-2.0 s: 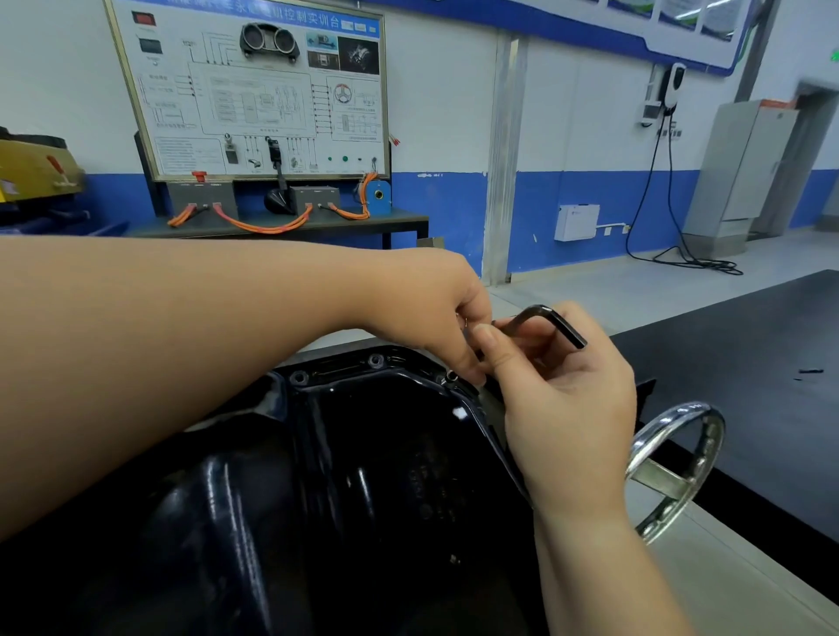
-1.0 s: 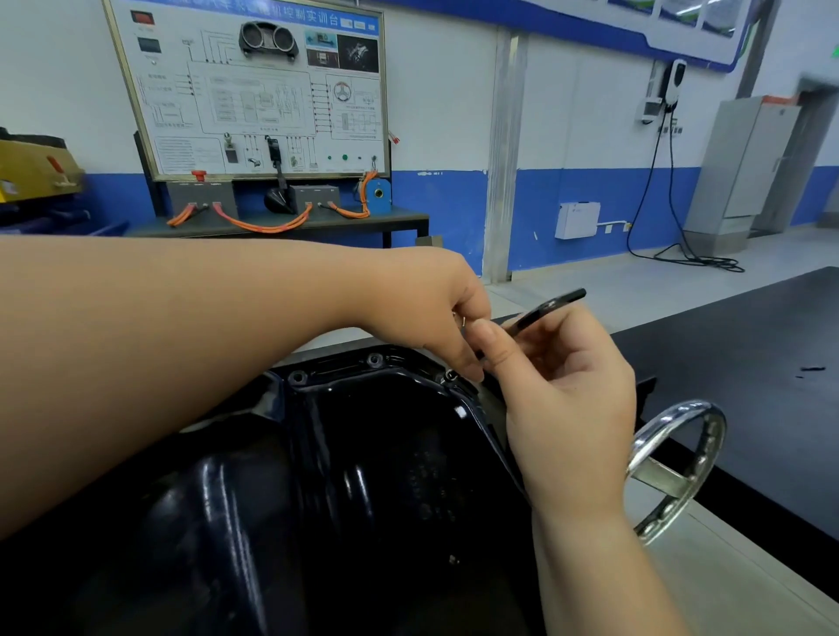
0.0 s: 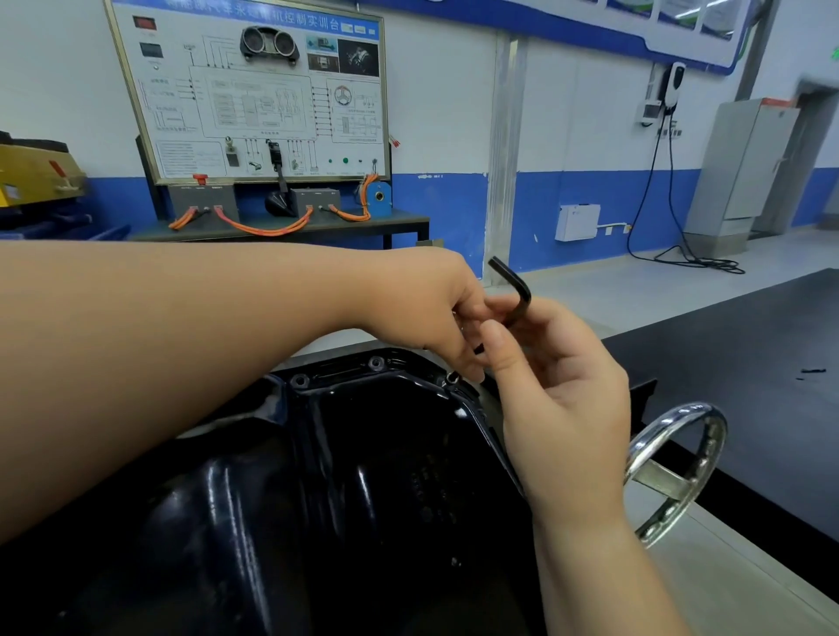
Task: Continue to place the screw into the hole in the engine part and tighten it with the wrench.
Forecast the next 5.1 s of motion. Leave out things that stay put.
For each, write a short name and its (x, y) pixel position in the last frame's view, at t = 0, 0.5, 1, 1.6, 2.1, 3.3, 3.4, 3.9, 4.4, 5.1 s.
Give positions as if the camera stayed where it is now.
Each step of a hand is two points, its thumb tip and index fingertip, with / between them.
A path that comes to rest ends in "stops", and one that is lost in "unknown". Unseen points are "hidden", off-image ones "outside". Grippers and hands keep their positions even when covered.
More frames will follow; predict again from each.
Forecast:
left hand: (490, 371)/(473, 361) (492, 374)/(478, 366) (486, 375)/(464, 357) (490, 372)/(470, 372) (489, 377)/(480, 368) (493, 374)/(478, 374) (487, 369)/(478, 377) (485, 373)/(469, 363) (490, 378)/(479, 369) (487, 380)/(467, 367)
right hand: (481, 324)/(479, 303) (477, 329)/(492, 333) (489, 330)/(468, 306) (474, 327)/(496, 342) (480, 332)/(478, 323) (469, 327)/(509, 355) (471, 327)/(518, 360) (488, 334)/(473, 310) (473, 330)/(478, 326) (466, 331)/(494, 347)

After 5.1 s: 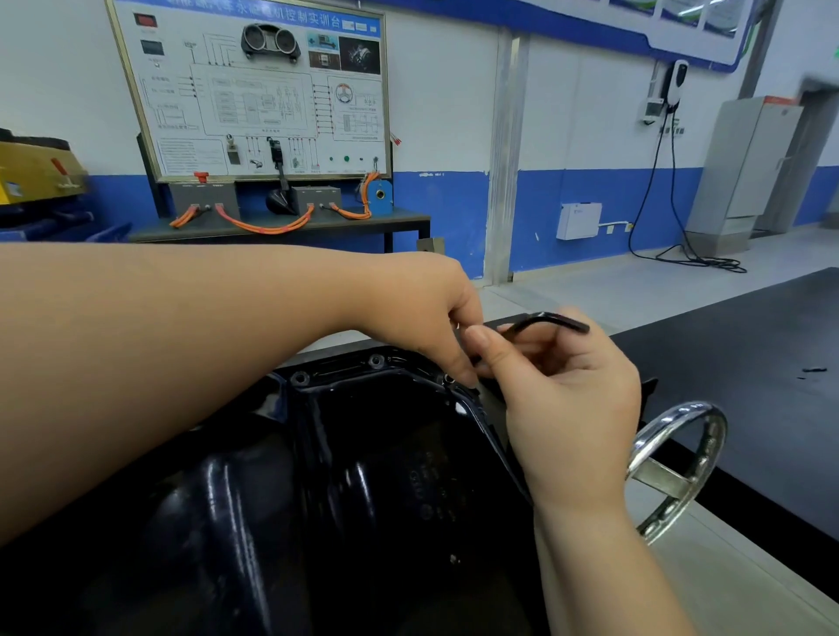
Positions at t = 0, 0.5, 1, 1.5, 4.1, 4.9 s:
left hand: (486, 379)/(466, 365) (479, 374)/(461, 363) (485, 379)/(467, 363) (477, 374)/(470, 363) (519, 326)/(528, 324) (553, 270)/(482, 327)
right hand: (466, 330)/(493, 345) (474, 335)/(457, 310) (461, 329)/(496, 349) (473, 331)/(460, 308) (468, 323)/(493, 348) (533, 305)/(502, 368)

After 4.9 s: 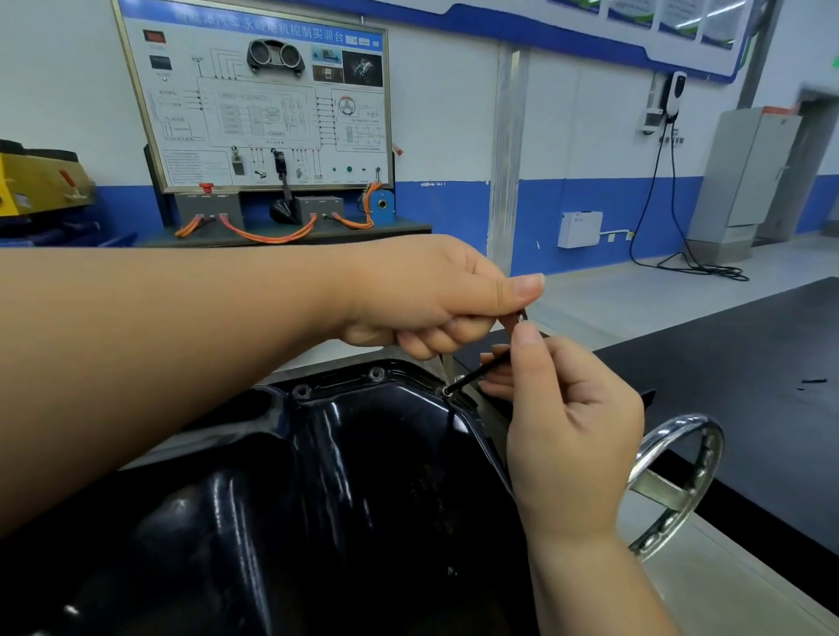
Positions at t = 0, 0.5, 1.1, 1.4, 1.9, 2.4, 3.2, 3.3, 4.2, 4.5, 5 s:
black L-shaped hex wrench: (502, 358) (510, 347) (465, 264) (419, 259) (446, 280) (465, 280) (462, 309) (461, 304) (430, 317) (424, 315) (425, 306)
silver socket-head screw: hidden hidden hidden hidden (384, 255) (405, 269) (376, 362) (376, 363) (381, 372) (378, 368) (371, 373)
left hand: (546, 289)/(478, 344) (543, 288)/(473, 329) (441, 180)/(438, 272) (414, 171)/(407, 256) (401, 213)/(380, 247) (399, 261)/(404, 259) (379, 348)/(392, 353) (381, 351)/(391, 353) (383, 375)/(396, 367) (384, 369)/(390, 376) (399, 348)/(393, 344)
right hand: (527, 323)/(499, 382) (487, 336)/(493, 382) (468, 187)/(438, 203) (373, 234)/(364, 234) (401, 247)/(388, 277) (426, 243)/(412, 272) (512, 236)/(456, 271) (516, 232)/(458, 270) (448, 225)/(410, 289) (441, 222)/(409, 288) (418, 223)/(398, 294)

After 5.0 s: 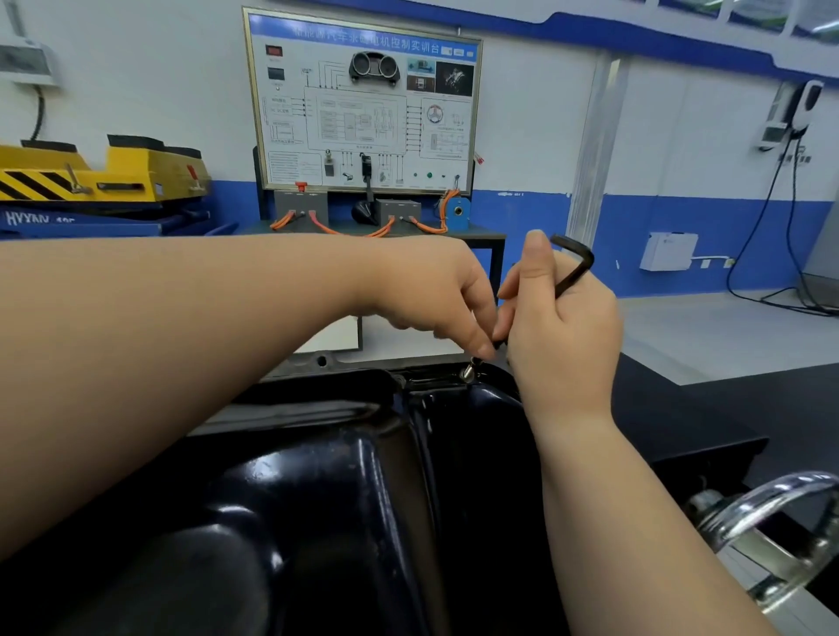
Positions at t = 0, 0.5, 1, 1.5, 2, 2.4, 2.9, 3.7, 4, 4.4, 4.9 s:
black L-shaped hex wrench: (531, 313) (529, 308) (520, 296) (517, 300) (507, 293) (516, 298) (518, 296) (519, 293) (516, 303) stops
left hand: (496, 352)/(490, 348) (506, 347)/(465, 331) (506, 351)/(473, 335) (491, 348)/(464, 347) (497, 358)/(466, 336) (486, 350)/(466, 340) (502, 362)/(470, 348) (505, 366)/(467, 350) (485, 354)/(459, 350) stops
right hand: (536, 232)/(504, 299) (520, 300)/(502, 288) (504, 294)/(489, 288) (478, 300)/(507, 309) (488, 294)/(489, 289) (489, 284)/(495, 284) (485, 291)/(520, 304) (486, 284)/(521, 299) (508, 280)/(493, 273) (484, 284)/(505, 305) (515, 280)/(492, 270)

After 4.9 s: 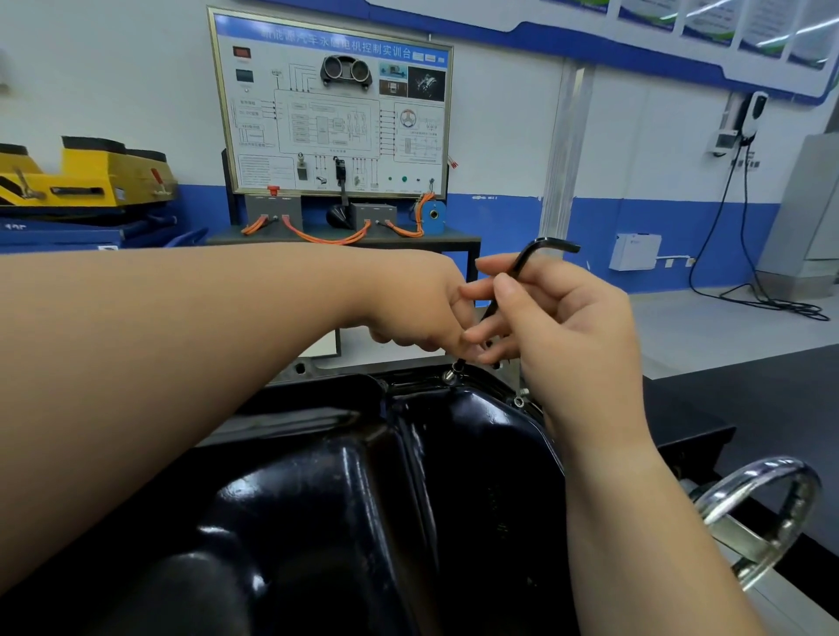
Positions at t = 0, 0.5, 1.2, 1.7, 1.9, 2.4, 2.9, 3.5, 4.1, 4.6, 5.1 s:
black L-shaped hex wrench: (496, 303) (502, 294) (496, 301) (490, 293) (481, 314) (474, 304) (481, 318) (484, 318) (484, 305) (481, 309) (487, 315)
right hand: (496, 280)/(473, 271) (472, 284)/(510, 306) (469, 281)/(481, 289) (490, 278)/(470, 264) (468, 282)/(489, 286) (474, 284)/(453, 269) (463, 275)/(482, 287) (463, 281)/(510, 302) (482, 278)/(473, 268) (473, 282)/(462, 277) (465, 287)/(514, 305)

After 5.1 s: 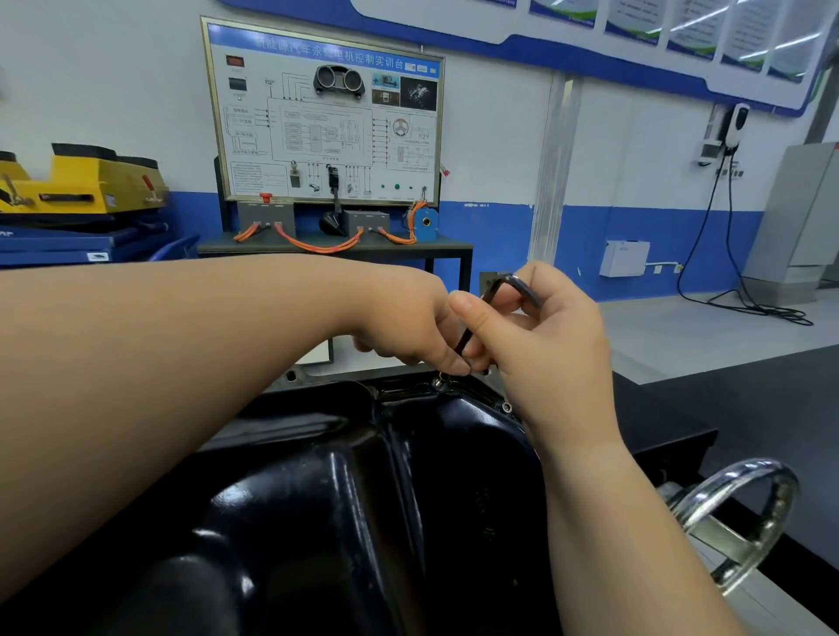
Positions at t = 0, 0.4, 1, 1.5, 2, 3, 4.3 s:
left hand: (465, 368)/(426, 371) (455, 365)/(422, 352) (452, 361)/(419, 354) (469, 363)/(428, 361) (451, 358)/(420, 350) (454, 359)/(421, 354) (454, 364)/(451, 388)
right hand: (452, 296)/(499, 314) (457, 302)/(434, 290) (452, 292)/(456, 288) (458, 308)/(481, 315) (465, 311)/(445, 292) (458, 316)/(451, 305) (459, 308)/(456, 290)

